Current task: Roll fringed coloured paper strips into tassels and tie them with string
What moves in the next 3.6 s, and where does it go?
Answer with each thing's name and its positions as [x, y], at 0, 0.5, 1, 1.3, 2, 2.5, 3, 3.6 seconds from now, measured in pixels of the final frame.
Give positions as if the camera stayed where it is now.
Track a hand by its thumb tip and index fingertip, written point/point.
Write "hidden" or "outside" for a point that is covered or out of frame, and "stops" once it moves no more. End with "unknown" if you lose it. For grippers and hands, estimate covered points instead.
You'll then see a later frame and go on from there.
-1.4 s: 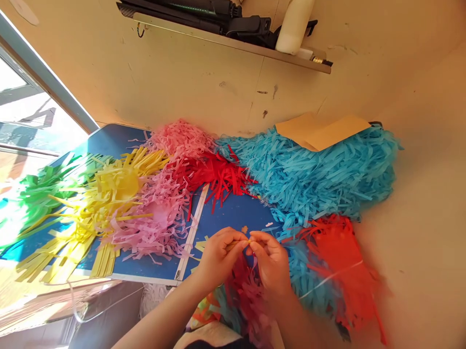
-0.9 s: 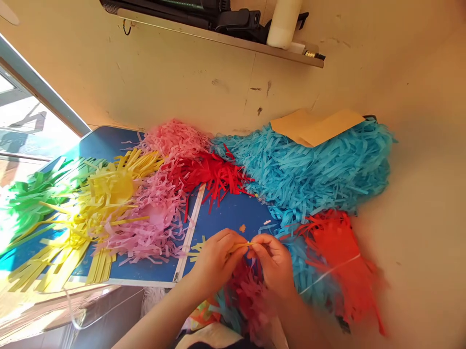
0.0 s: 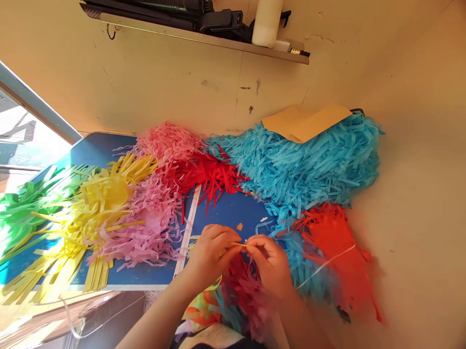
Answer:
yellow paper tassel: [232, 247] [199, 237] [196, 239] [194, 240] [216, 257] [232, 271] [221, 293] [227, 282]
white string: [325, 264] [325, 264] [325, 264] [325, 264] [320, 261] [310, 232] [268, 254] [243, 251]
left hand: [241, 245]/[242, 244] [240, 246]/[247, 250] [244, 246]/[250, 252] [245, 245]/[251, 249] unknown
right hand: [249, 244]/[246, 248] [251, 246]/[246, 249] [255, 247]/[250, 250] [256, 248]/[250, 250] [353, 238]/[353, 257] [295, 241]/[286, 244] [302, 214]/[302, 216] [249, 257]/[249, 276]

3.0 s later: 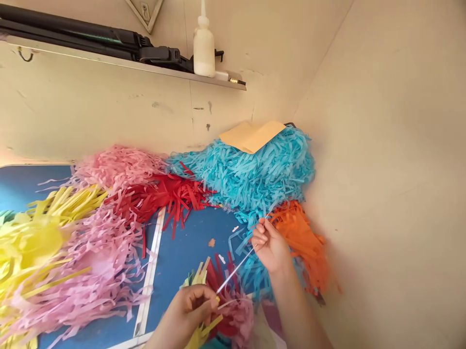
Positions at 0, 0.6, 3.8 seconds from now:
yellow paper tassel: [202, 328] [206, 312] [182, 312]
white string: [239, 267] [215, 270] hidden
left hand: [223, 299]/[216, 313] [199, 273]/[198, 270] outside
right hand: [262, 219]/[263, 220] [217, 276]/[219, 297] unknown

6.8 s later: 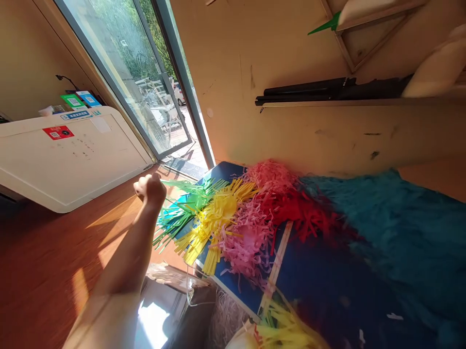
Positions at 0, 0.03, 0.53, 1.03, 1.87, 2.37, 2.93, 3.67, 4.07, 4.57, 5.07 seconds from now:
light green fringed paper: [186, 189] [184, 188] [143, 175] [218, 145] [296, 218] [301, 221] [330, 275] [323, 268] stops
left hand: [157, 182]/[159, 180] [154, 181]/[156, 179] [122, 157]/[114, 151] [251, 160]/[253, 163] [286, 216]/[286, 221] [274, 217]/[278, 220] [319, 277]/[329, 281] [305, 265]/[308, 265] [309, 258]/[304, 261] [306, 257]/[301, 257] [306, 257]/[301, 258]

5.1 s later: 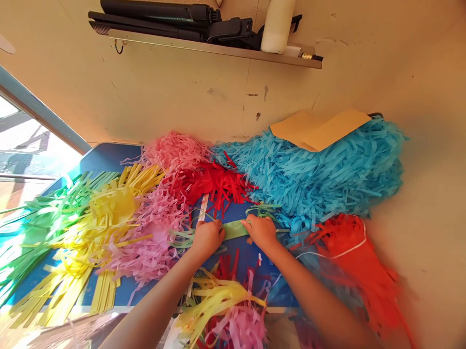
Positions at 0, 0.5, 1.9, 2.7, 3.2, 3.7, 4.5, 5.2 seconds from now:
left hand: [222, 228]/[219, 230] [227, 236]/[230, 237] [222, 226]/[219, 232] [226, 229]/[230, 230] [226, 223]/[229, 225] [223, 228]/[225, 230] [224, 225]/[227, 225] [233, 225]/[232, 228]
right hand: [243, 222]/[248, 224] [249, 220]/[251, 216] [242, 222]/[246, 224] [244, 226]/[243, 226] [238, 222]/[239, 224] [245, 227]/[246, 228] [249, 221]/[249, 220] [238, 226]/[239, 225]

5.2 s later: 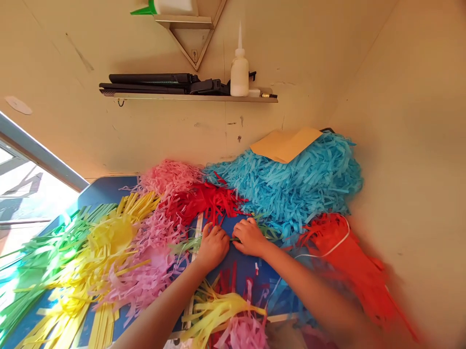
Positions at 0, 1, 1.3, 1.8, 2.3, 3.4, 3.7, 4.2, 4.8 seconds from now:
light green fringed paper: [232, 239] [231, 242] [235, 240] [194, 247] [239, 269] [206, 263] [204, 288] [209, 299] [224, 277]
left hand: [228, 239]/[228, 242] [218, 240]/[216, 244] [223, 241]/[233, 240] [231, 243]/[230, 246] [226, 242]/[233, 242] [191, 246]/[193, 248] [197, 247]/[200, 247] [217, 251]/[218, 253] [235, 264]/[238, 269]
right hand: [233, 239]/[235, 238] [247, 237]/[247, 240] [249, 237]/[248, 240] [235, 239]/[236, 243] [234, 241]/[232, 247] [240, 224]/[236, 222] [249, 217]/[246, 219] [236, 234]/[233, 234] [242, 265]/[241, 264]

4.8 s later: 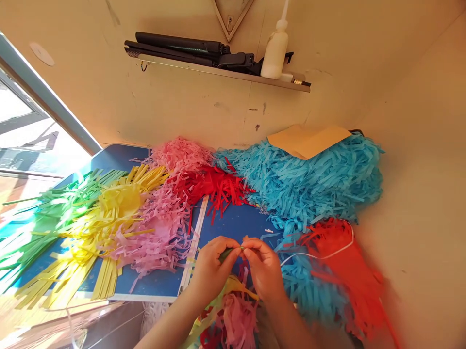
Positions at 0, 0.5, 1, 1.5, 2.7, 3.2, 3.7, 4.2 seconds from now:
light green fringed paper: [226, 257] [229, 264] [227, 265] [229, 264] [220, 242] [231, 260] [234, 268] [237, 276]
white string: [320, 258] [320, 258] [320, 258] [320, 258] [320, 258] [320, 258] [307, 252] [298, 252]
left hand: [238, 247]/[241, 253] [240, 255]/[244, 260] [240, 256]/[243, 260] [244, 258]/[246, 260] [242, 258]/[248, 264] [245, 260]/[244, 264] unknown
right hand: [244, 249]/[243, 249] [248, 256]/[250, 252] [249, 259]/[247, 252] [251, 257]/[248, 263] [256, 263]/[251, 263] [265, 260]/[261, 255] [348, 219]/[343, 217] [347, 237]/[338, 240]

